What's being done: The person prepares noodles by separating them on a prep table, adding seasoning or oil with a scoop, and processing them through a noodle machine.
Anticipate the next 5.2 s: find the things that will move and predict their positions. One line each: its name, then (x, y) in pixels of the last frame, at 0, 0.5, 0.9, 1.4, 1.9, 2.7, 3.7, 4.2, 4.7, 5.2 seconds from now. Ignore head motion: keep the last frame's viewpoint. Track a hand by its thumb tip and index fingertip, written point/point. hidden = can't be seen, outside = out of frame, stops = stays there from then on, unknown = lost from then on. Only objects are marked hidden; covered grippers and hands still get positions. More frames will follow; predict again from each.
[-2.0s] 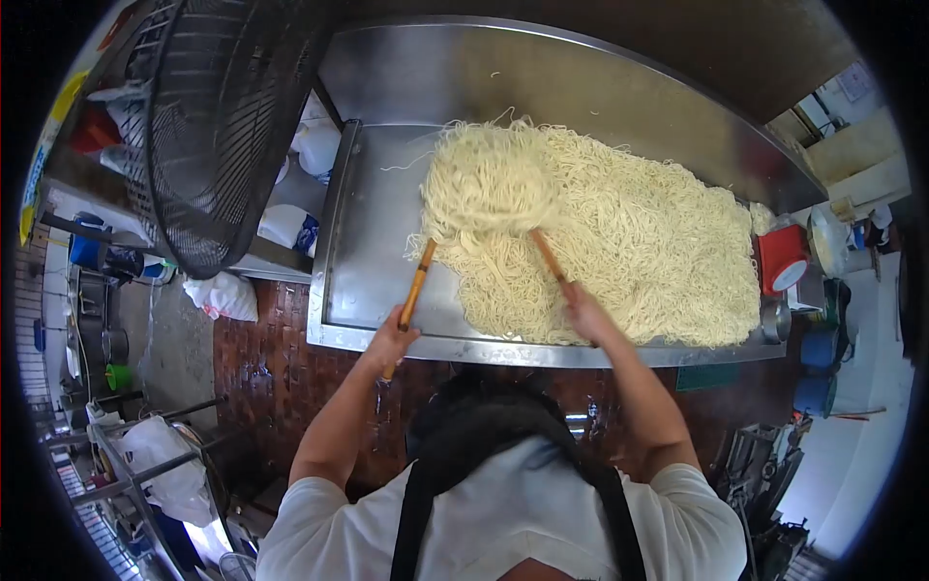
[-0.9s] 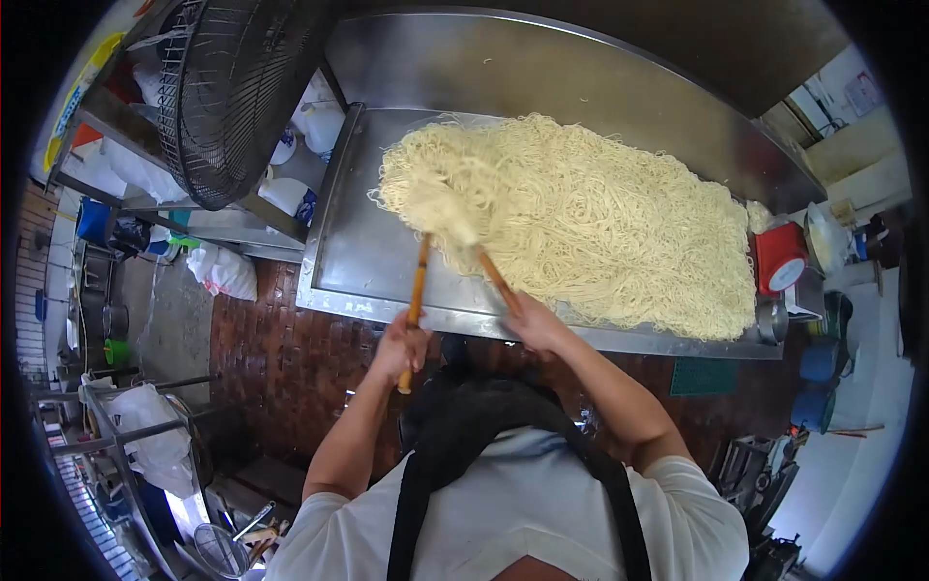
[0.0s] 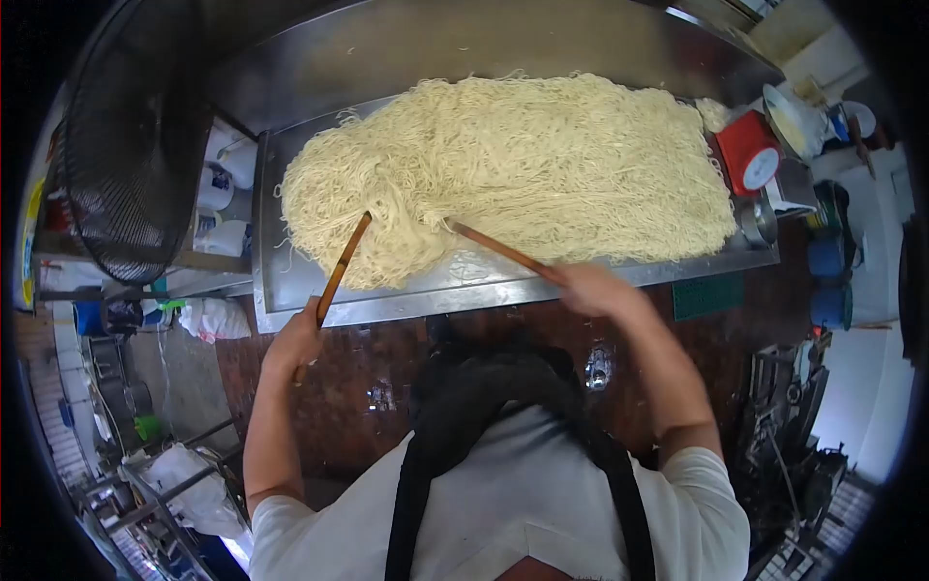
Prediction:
long wooden stick: (331, 288) (402, 246) (415, 250) (419, 241) stops
long wooden stick: (515, 256) (562, 226) (597, 258) (581, 279) stops
pile of yellow noodles: (508, 174) (520, 170) (526, 170) (608, 132) stops
left hand: (321, 335)/(316, 310) (395, 277)/(397, 247) (403, 294)/(406, 253) (580, 309)/(603, 260) (568, 552)/(611, 545) outside outside outside outside outside
right hand: (567, 297)/(557, 276) (616, 266)/(609, 252) (632, 305)/(626, 288) (617, 337)/(651, 321) (554, 549)/(567, 573) outside outside (180, 569)/(167, 558) (194, 569)/(195, 565) outside

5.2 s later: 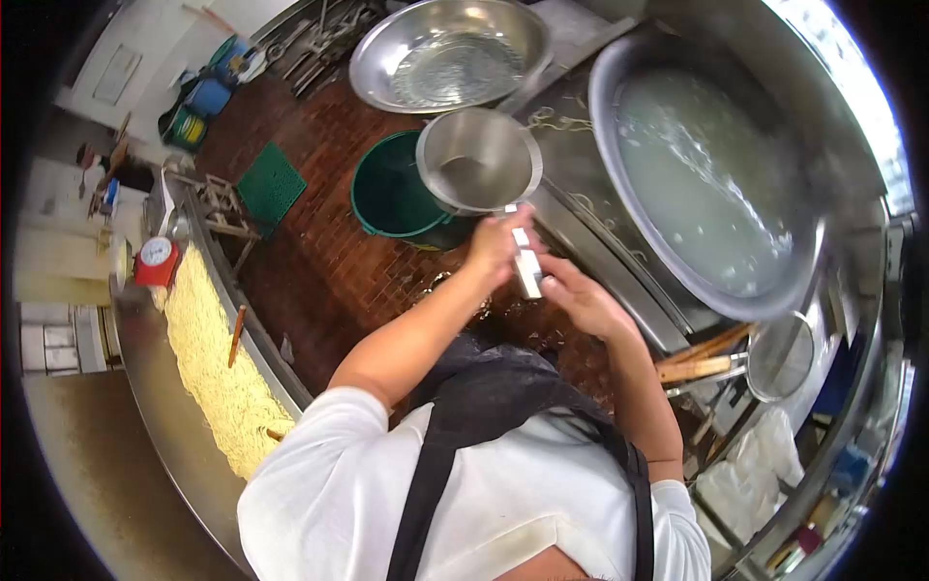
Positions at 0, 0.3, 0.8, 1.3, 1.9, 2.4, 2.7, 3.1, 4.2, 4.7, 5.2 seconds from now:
steel scoop with handle: (480, 166) (359, 175) (387, 162) (330, 116) (313, 56) (329, 48) (343, 134) (379, 153) (443, 20) outside (517, 6)
left hand: (528, 204)/(529, 218) (388, 203)/(379, 212) (407, 202)/(405, 206) (356, 165)/(355, 167) (320, 99)/(314, 97) (359, 97)/(354, 92) (359, 183)/(353, 179) (383, 194)/(382, 195) (423, 71)/(423, 74) (507, 43)/(501, 44) (509, 51)/(501, 52)
right hand: (548, 286)/(550, 253) (430, 246)/(435, 228) (424, 226)/(432, 219) (388, 129)/(384, 121) (355, 93)/(361, 88) (519, 89)/(515, 76) (467, 131)/(475, 113) (462, 133)/(469, 115) (553, 70)/(558, 55) (555, 101)/(562, 97) (546, 101)/(557, 92)

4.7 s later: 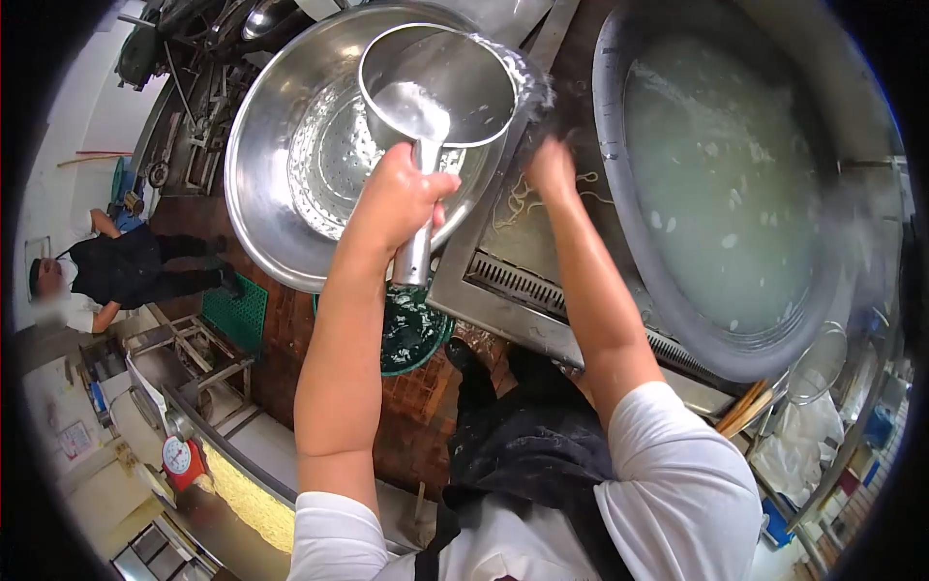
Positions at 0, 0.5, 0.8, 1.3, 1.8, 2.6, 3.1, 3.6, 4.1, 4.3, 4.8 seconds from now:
steel scoop with handle: (436, 90) (452, 92) (462, 121) (468, 129) (226, 321) (333, 337) (217, 280) (337, 56) outside outside (284, 358)
left hand: (455, 177)/(439, 172) (459, 171)/(439, 166) (465, 201)/(439, 185) (439, 221)/(432, 204) (279, 364)/(270, 360) (352, 374)/(350, 369) (248, 361)/(243, 355) (277, 112)/(304, 102) (489, 32)/(479, 27) (452, 2)/outside (324, 403)/(322, 406)
right hand: (534, 160)/(541, 147) (522, 169)/(533, 146) (533, 234)/(553, 209) (477, 202)/(483, 185) (632, 356)/(642, 346) (524, 323)/(541, 296) (531, 325)/(546, 299) (531, 326)/(548, 302) (531, 324)/(546, 300) (530, 323)/(544, 299) (528, 322)/(538, 301)

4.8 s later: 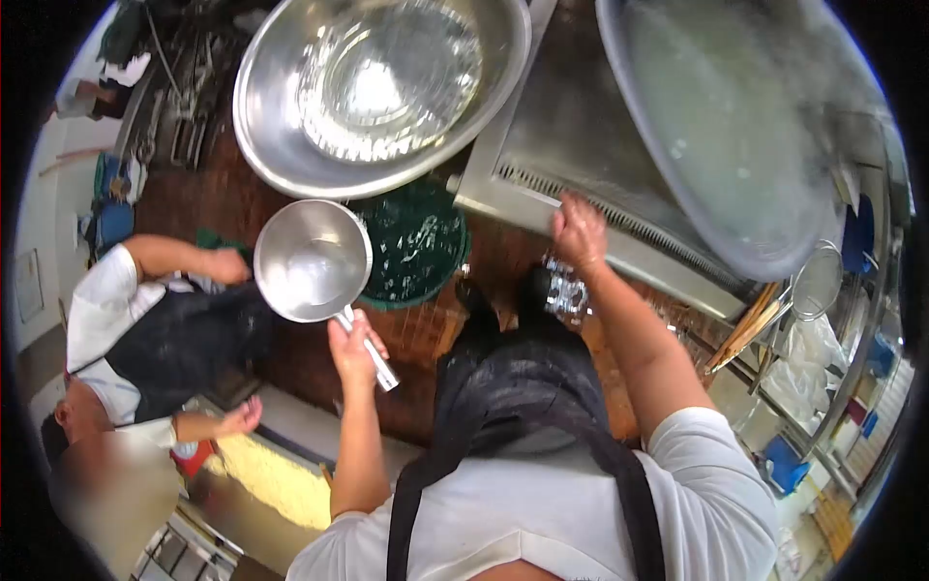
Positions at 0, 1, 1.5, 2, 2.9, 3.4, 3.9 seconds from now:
steel scoop with handle: (314, 263) (404, 251) (532, 226) (594, 155) (612, 116) (451, 194) (409, 219)
left hand: (359, 308)/(357, 314) (420, 303)/(411, 297) (509, 316)/(499, 292) (576, 229)/(550, 205) (561, 176)/(557, 156) (476, 281)/(453, 258) (449, 297)/(429, 281)
right hand: (558, 216)/(565, 196) (559, 217)/(568, 202) (563, 193)/(566, 182) (665, 234)/(662, 227) (560, 187)/(559, 182) (527, 173)/(534, 183) (484, 170)/(501, 177)

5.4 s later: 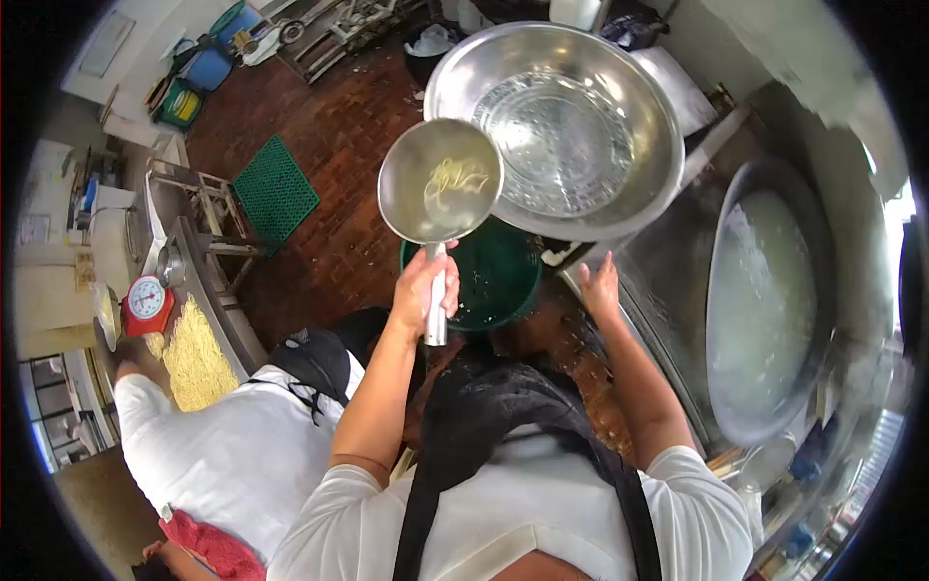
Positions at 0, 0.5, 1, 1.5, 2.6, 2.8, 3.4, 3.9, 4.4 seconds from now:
steel scoop with handle: (440, 183) (274, 161) (363, 20) (415, 218) (524, 297) (587, 326) (681, 355) (664, 301) (728, 276)
left hand: (442, 257)/(455, 250) (317, 158)/(309, 160) (384, 58)/(369, 57) (433, 252)/(427, 250) (501, 361)/(492, 349) (554, 386)/(547, 373) (648, 388)/(642, 375) (623, 341)/(622, 324) (678, 304)/(676, 294)
right hand: (582, 269)/(613, 255) (569, 265)/(604, 250) (570, 267)/(603, 253) (569, 266)/(602, 253) (578, 286)/(604, 264) (591, 318)/(606, 294) (648, 406)/(668, 387) (636, 365)/(653, 352) (670, 300)/(669, 296)

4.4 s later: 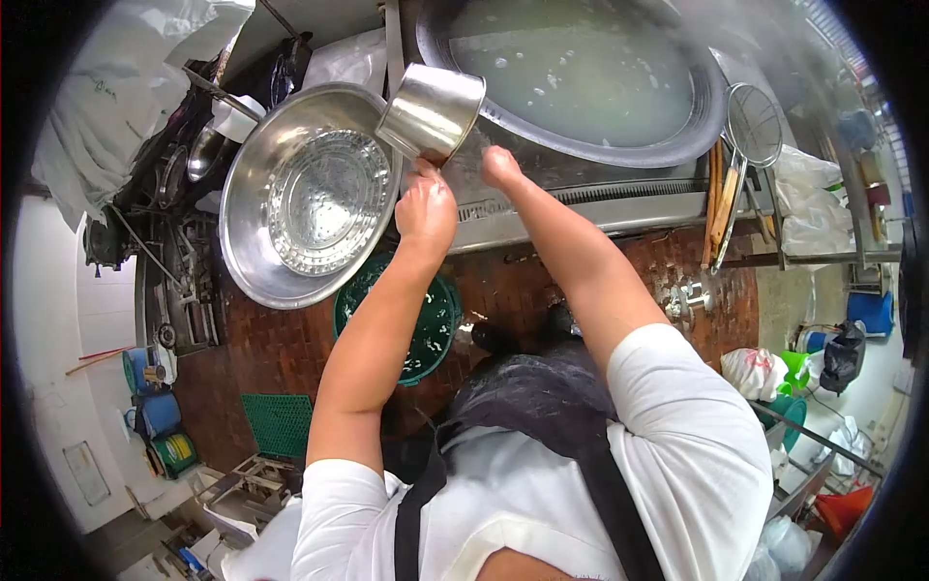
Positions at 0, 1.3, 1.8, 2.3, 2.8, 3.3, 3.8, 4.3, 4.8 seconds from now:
steel scoop with handle: (431, 115) (873, 143) hidden hidden hidden hidden hidden hidden hidden
left hand: (432, 183)/(426, 180) (693, 223)/(666, 198) (645, 251)/(608, 234) (573, 291)/(522, 272) (527, 290)/(481, 268) (406, 322)/(376, 299) (354, 324)/(331, 300) (260, 352)/(254, 338) (216, 370)/(217, 358)
right hand: (487, 166)/(487, 164) (858, 172)/(859, 172) (849, 148)/(852, 147) (623, 252)/(621, 204) (547, 279)/(533, 246) (403, 342)/(391, 308) (364, 332)/(358, 300) (268, 357)/(263, 332) (197, 365)/(195, 348)

